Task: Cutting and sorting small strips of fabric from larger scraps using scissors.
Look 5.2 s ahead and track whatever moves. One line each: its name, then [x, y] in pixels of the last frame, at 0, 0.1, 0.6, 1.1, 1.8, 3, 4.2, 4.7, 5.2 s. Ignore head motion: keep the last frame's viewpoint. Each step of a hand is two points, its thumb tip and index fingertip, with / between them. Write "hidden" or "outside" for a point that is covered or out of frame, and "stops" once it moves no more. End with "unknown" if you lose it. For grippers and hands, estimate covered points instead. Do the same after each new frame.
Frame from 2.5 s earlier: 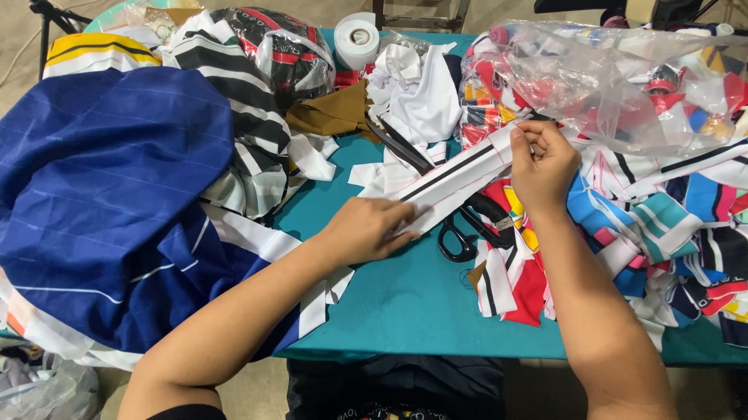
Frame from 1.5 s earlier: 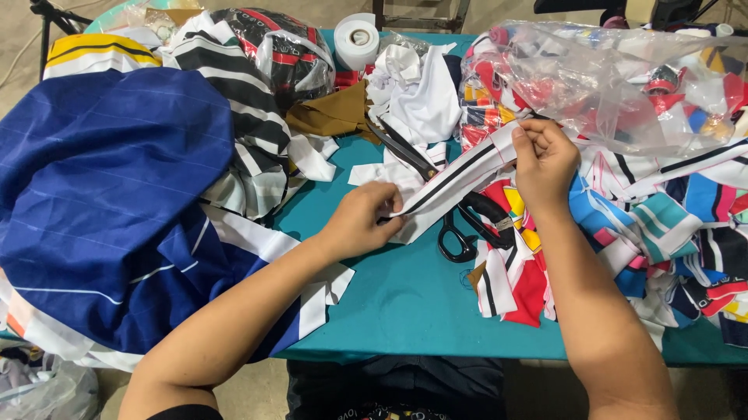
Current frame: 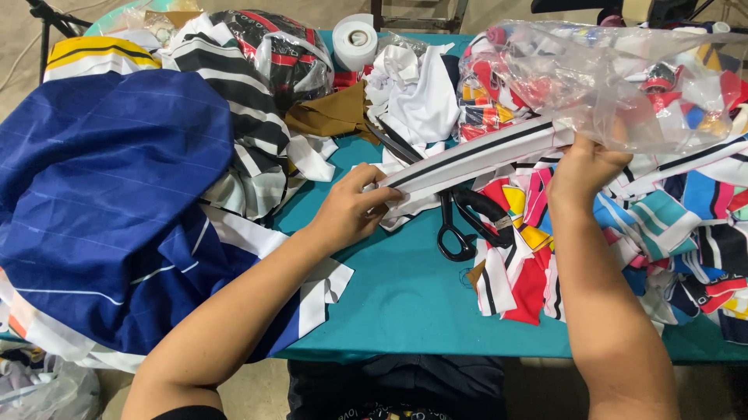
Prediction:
white fabric strip with black stripe: [473, 159] [472, 158] [469, 172] [466, 207] [416, 203] [419, 220] [425, 205] [419, 210] [418, 211]
left hand: [385, 197]/[401, 195] [393, 198]/[402, 194] [398, 236]/[415, 220] [426, 298]/[453, 286] [435, 286]/[444, 287] [412, 210]/[414, 192] [418, 209]/[404, 217] [406, 193]/[401, 190] [405, 194]/[401, 192]
right hand: [589, 115]/[600, 104] [588, 113]/[604, 101] [542, 121]/[535, 127] [504, 128]/[500, 122] [421, 132]/[412, 131] [415, 172]/[404, 171] [433, 174]/[427, 174] [421, 180]/[417, 183] [425, 182]/[423, 182]

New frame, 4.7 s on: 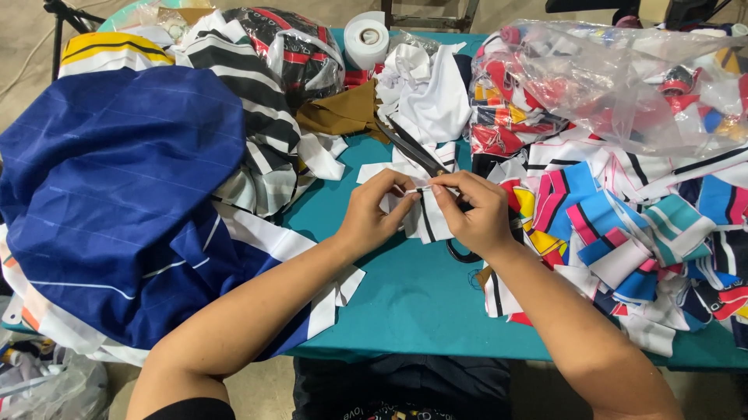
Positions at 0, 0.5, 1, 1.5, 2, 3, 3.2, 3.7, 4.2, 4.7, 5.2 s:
white fabric strip with black stripe: [430, 211] [429, 212] [427, 213] [427, 213] [427, 214] [430, 204] [435, 206] [416, 205] [414, 199] [413, 204] [409, 199]
left hand: [417, 193]/[412, 190] [416, 195]/[412, 193] [417, 199]/[417, 197] [413, 196]/[416, 194] [420, 199]/[423, 196] [428, 198]/[438, 190] [433, 178]/[432, 174] [403, 190]/[412, 182] [393, 184]/[394, 181] [383, 197]/[385, 193] [376, 191]/[381, 189]
right hand: [432, 181]/[428, 183] [436, 183]/[435, 182] [429, 189]/[430, 189] [436, 188]/[433, 187] [428, 193]/[425, 192] [423, 211]/[424, 174] [439, 215]/[426, 197] [413, 225]/[419, 225] [413, 214]/[413, 209] [425, 206]/[421, 199] [426, 204]/[423, 191]

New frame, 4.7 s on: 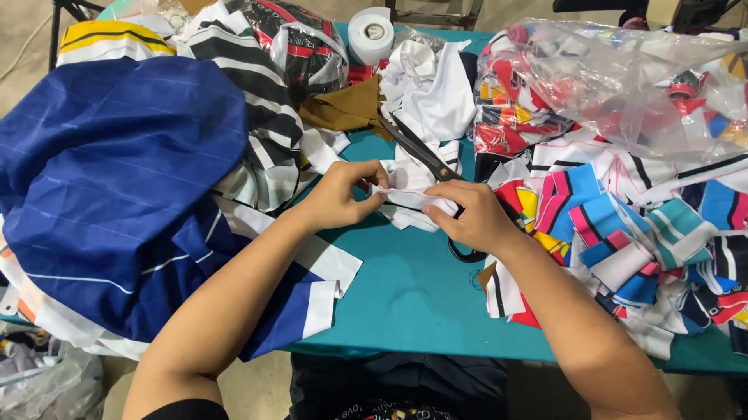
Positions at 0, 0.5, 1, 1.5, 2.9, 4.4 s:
left hand: [385, 194]/[387, 190] [378, 188]/[383, 185] [384, 193]/[391, 186] [376, 182]/[381, 177] stops
right hand: [426, 204]/[423, 197] [428, 202]/[425, 188] [423, 211]/[416, 186] [423, 207]/[420, 180] [428, 210]/[436, 192] [423, 208]/[427, 209]

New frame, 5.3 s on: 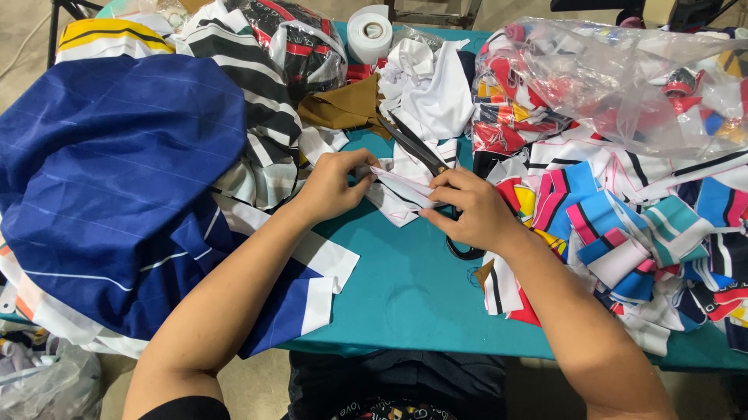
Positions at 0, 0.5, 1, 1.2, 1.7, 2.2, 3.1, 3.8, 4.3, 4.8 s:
left hand: [371, 175]/[377, 170] [375, 180]/[383, 169] [385, 188]/[389, 180] [386, 191]/[392, 185] [400, 207]/[414, 178] [394, 201]/[401, 201] [394, 190]/[397, 194] [397, 195]/[400, 194] [397, 208]/[403, 207] [390, 199]/[396, 200]
right hand: [422, 208]/[431, 203] [430, 205]/[427, 182] [427, 199]/[427, 184] [426, 197]/[421, 191] [421, 202]/[416, 198] [426, 200]/[420, 196] [420, 194]/[415, 190] [428, 196]/[419, 194] [438, 191]/[425, 192] [428, 200]/[421, 193]

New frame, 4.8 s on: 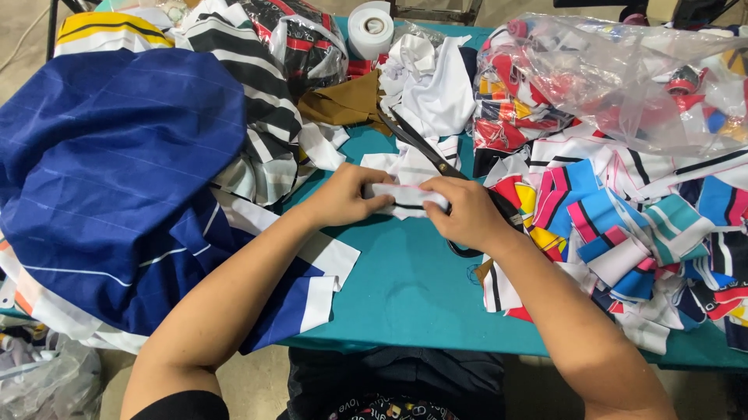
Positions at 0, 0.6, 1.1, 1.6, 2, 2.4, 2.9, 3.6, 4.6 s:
white fabric strip with black stripe: [407, 198] [415, 175] [414, 183] [411, 196] [416, 197] [409, 201] [410, 208] [411, 206] [421, 201]
small bunch of white fabric offcuts: [407, 168] [421, 137] [416, 146] stops
left hand: [389, 196]/[394, 196] [405, 174]/[406, 167] [392, 188]/[398, 183] [391, 203]/[398, 194] [392, 203]/[399, 198] [382, 209]/[391, 200] [392, 227]/[399, 201] [387, 222]/[378, 211] [410, 219]/[415, 216]
right hand: [427, 197]/[420, 189] [425, 177]/[423, 174] [431, 184]/[423, 182] [433, 191]/[422, 188] [427, 192]/[420, 192] [436, 191]/[435, 189] [434, 190]/[431, 187] stops

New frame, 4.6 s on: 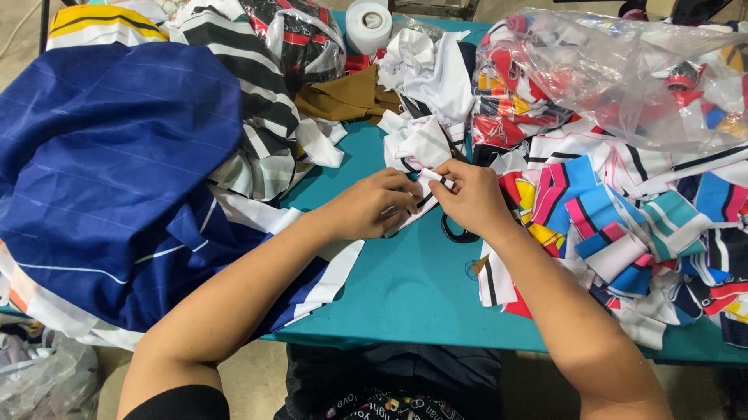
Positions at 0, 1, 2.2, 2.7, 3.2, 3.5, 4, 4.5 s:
white fabric strip with black stripe: [421, 198] [417, 197] [402, 207] [394, 212] [397, 213] [400, 193] [411, 188] [417, 186]
left hand: [410, 216]/[414, 214] [393, 223]/[399, 213] [391, 189]/[392, 184] [393, 187]/[388, 189] [405, 210]/[405, 180] [398, 195]/[397, 193] [401, 194]/[399, 175] [404, 187]/[399, 179]
right hand: [436, 184]/[433, 180] [442, 182]/[441, 175] [416, 188]/[421, 186] [398, 202]/[405, 196] [406, 201]/[406, 199] [416, 192]/[419, 189] [423, 190]/[424, 185] [423, 185]/[421, 185]

